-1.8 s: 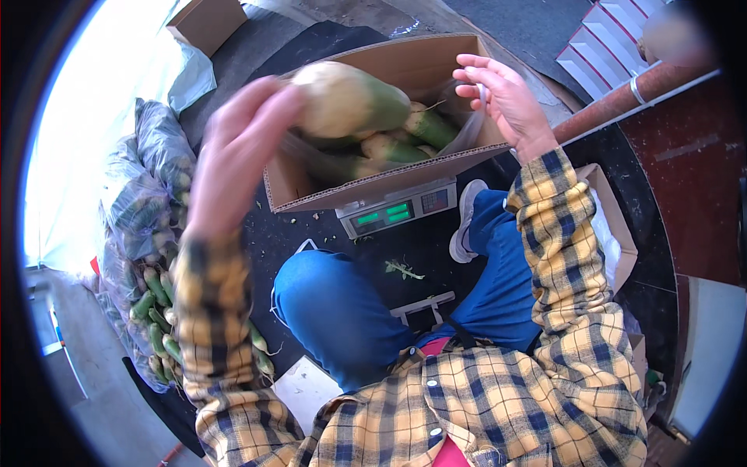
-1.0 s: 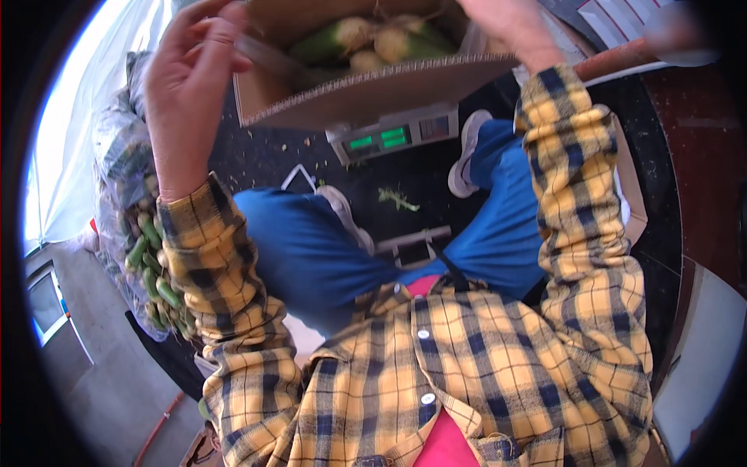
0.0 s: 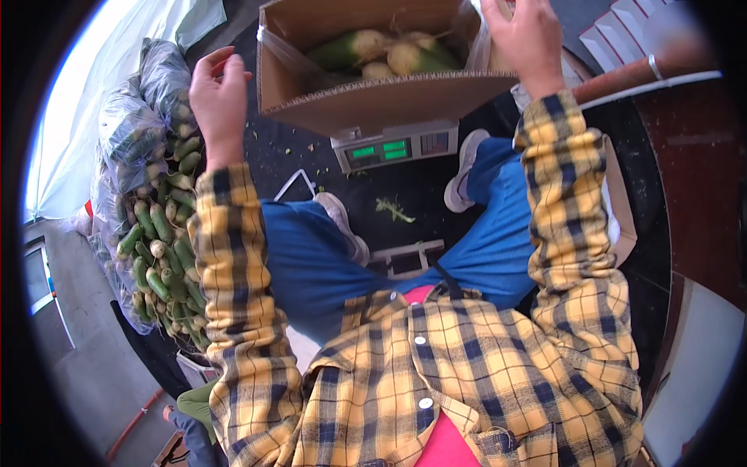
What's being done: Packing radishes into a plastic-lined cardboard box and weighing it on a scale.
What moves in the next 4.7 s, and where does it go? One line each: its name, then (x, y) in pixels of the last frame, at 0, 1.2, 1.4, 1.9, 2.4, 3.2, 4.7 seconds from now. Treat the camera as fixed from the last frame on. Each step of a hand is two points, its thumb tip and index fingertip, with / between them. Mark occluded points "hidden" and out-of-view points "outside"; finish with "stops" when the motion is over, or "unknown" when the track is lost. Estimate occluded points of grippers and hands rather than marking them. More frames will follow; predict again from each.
large green and white radish: (420, 56) outside (155, 126) (225, 221) (257, 255) hidden (214, 262)
left hand: (237, 52)/(234, 46) (179, 27)/(187, 10) (95, 181)/(90, 163) (233, 246)/(230, 248) (240, 259)/(237, 259) (246, 79)/(238, 67) (279, 38)/(282, 48)
right hand: outside (475, 1)/outside (476, 5)/outside (491, 3)/outside outside outside (306, 27)/(316, 16)

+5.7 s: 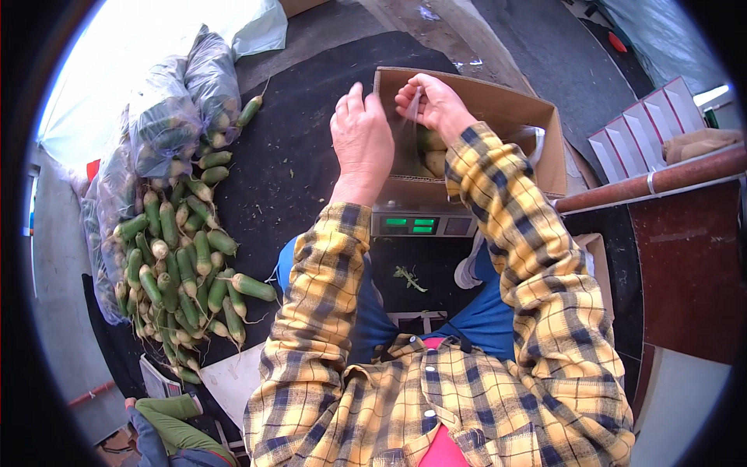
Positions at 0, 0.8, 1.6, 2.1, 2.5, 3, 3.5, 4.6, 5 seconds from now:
clear plastic bag of radishes: (430, 146) (445, 154) (442, 169) (434, 185) (427, 180) (429, 191) (429, 175) (434, 198) (432, 196)
left hand: (385, 108)/(377, 100) (398, 94)/(398, 101) (454, 112)/(457, 118) (464, 136)/(463, 152) (432, 133)/(429, 154) (445, 177)/(428, 182) (411, 129)/(420, 130) (439, 141)/(440, 165) (434, 153)/(421, 159)
right hand: (411, 81)/(407, 85) (505, 124)/(515, 139) (469, 102)/(452, 121) (460, 115)/(441, 136) (442, 149)/(445, 163) (448, 170)/(453, 169) (443, 195)/(449, 190) (441, 153)/(431, 169) (435, 162)/(428, 166)

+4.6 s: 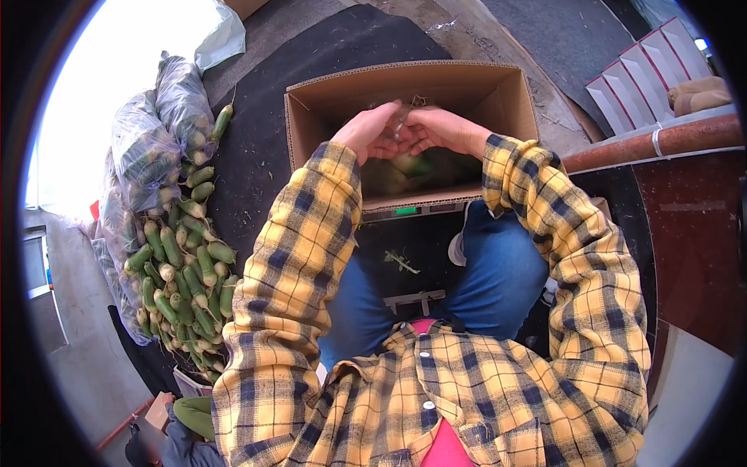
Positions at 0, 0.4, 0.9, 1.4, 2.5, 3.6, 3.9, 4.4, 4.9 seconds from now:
clear plastic bag of radishes: (409, 163) (409, 163) (404, 148) (382, 136) stops
left hand: (399, 101)/(407, 126) (399, 116)/(390, 126) (378, 110)/(383, 114) (367, 106)/(359, 106) (340, 226)/(322, 209) (380, 216)/(363, 202) (328, 220)/(315, 203) (278, 300)/(273, 310) (277, 286)/(280, 296)
right hand: (405, 113)/(399, 133) (404, 126)/(398, 131) (408, 172)/(398, 162) (436, 128)/(421, 110) (494, 199)/(498, 190) (494, 198)/(495, 188) (501, 198)/(500, 189) (528, 208)/(523, 198) (518, 207)/(518, 199)

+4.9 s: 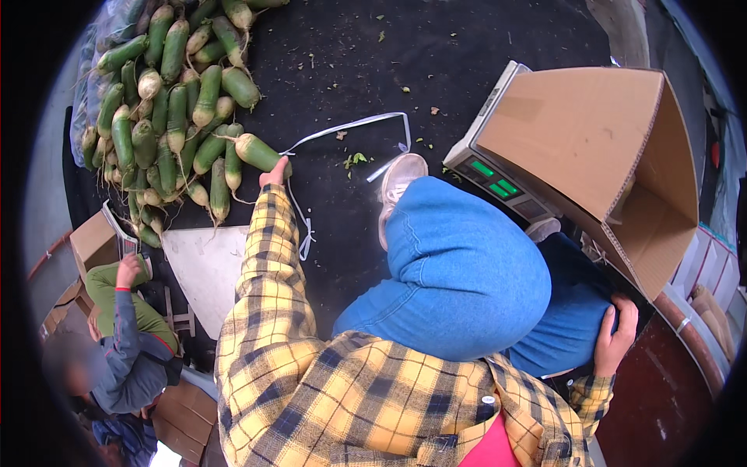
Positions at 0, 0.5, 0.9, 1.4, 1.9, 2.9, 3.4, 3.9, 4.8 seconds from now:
large green and white radish: (260, 154) (276, 96) stops
open brown cardboard box: (595, 163) (595, 163) (595, 163) (595, 163) (605, 168) (590, 171) (352, 268) (255, 313) (341, 388)
clear plastic bag of radishes: (603, 176) (603, 176) (603, 176) (603, 176) (603, 176) (570, 190) (357, 301) (263, 302) (341, 409)
left hand: (287, 155)/(280, 165) (328, 105)/(335, 116) (406, 196)/(411, 197) (402, 185)/(393, 174) (597, 115)/(540, 109) (505, 97)/(474, 92) (208, 288)/(202, 268) (227, 353)/(224, 353) (562, 202)/(569, 179)
right hand: (616, 307)/(617, 299) (617, 309)/(619, 300) (616, 304)/(617, 295) (630, 283)/(626, 277) (649, 213)/(644, 225) (668, 216)/(662, 220) (565, 192)/(569, 191) (275, 285)/(281, 277) (601, 244)/(606, 239)

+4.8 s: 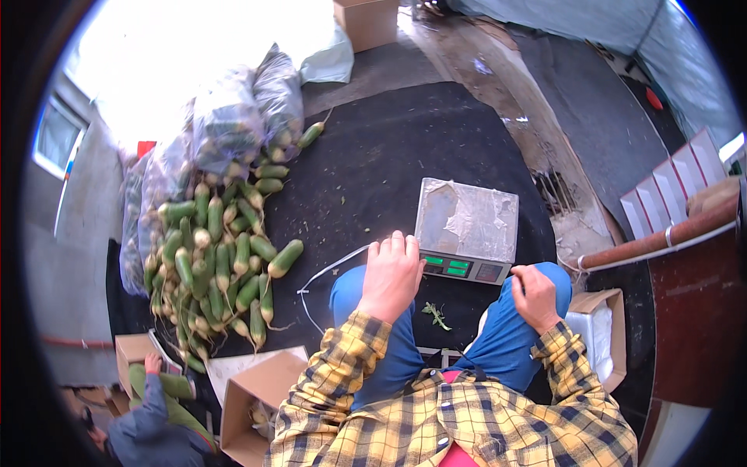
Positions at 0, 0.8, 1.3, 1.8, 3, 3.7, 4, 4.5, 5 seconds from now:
empty brown cardboard box: hidden (615, 425) (615, 425) (615, 425) (615, 425) outside (657, 454) (716, 263) (530, 182)
left hand: (421, 265)/(410, 246) (441, 243)/(433, 231) (443, 266)/(435, 254) (452, 264)/(442, 252) (445, 257)/(443, 245) (439, 256)/(434, 243) (447, 255)/(441, 243) (448, 251)/(440, 241) (434, 237)/(425, 229)
right hand: (514, 280)/(515, 273) (503, 279)/(514, 278) (493, 261)/(499, 262) (481, 285)/(489, 281) (565, 422)/(569, 419) outside unknown

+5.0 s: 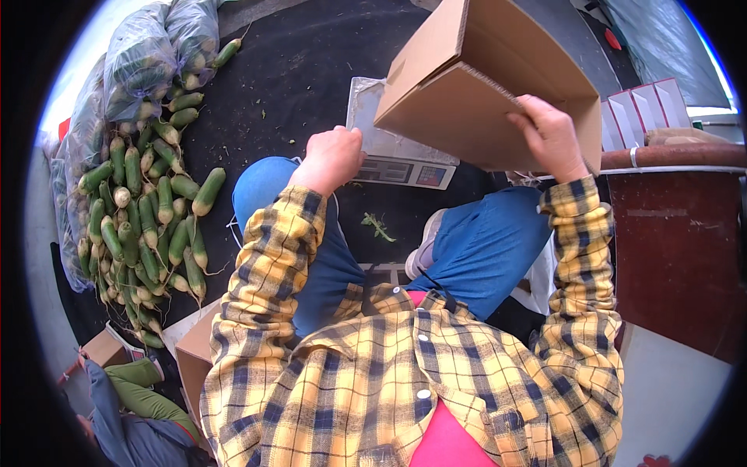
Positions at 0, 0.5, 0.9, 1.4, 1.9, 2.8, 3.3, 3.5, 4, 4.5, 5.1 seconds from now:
empty brown cardboard box: (490, 88) (458, 79) (453, 94) stops
thin translucent white plastic bag: hidden hidden hidden hidden (554, 259) (552, 274) (560, 286) (555, 278) (543, 284) (554, 291) (564, 302)
left hand: (362, 153)/(349, 145) (363, 82)/(349, 58) (402, 109)/(396, 75) (401, 102)/(401, 72) (398, 110)/(408, 84) (452, 215)/(475, 201) (532, 259)/(537, 242) (550, 272)/(530, 249) (530, 274)/(520, 267) (535, 291)/(545, 288) (526, 285)/(534, 289)
right hand: (518, 114)/(520, 99) (443, 108)/(443, 97) (509, 255)/(503, 229) (616, 355)/(610, 353) (552, 269)/(554, 269) (576, 288)/(576, 287) (575, 304)/(575, 302) (547, 307)/(549, 306) (533, 318)/(540, 315) (576, 306)/(585, 291) (607, 314)/(600, 312)

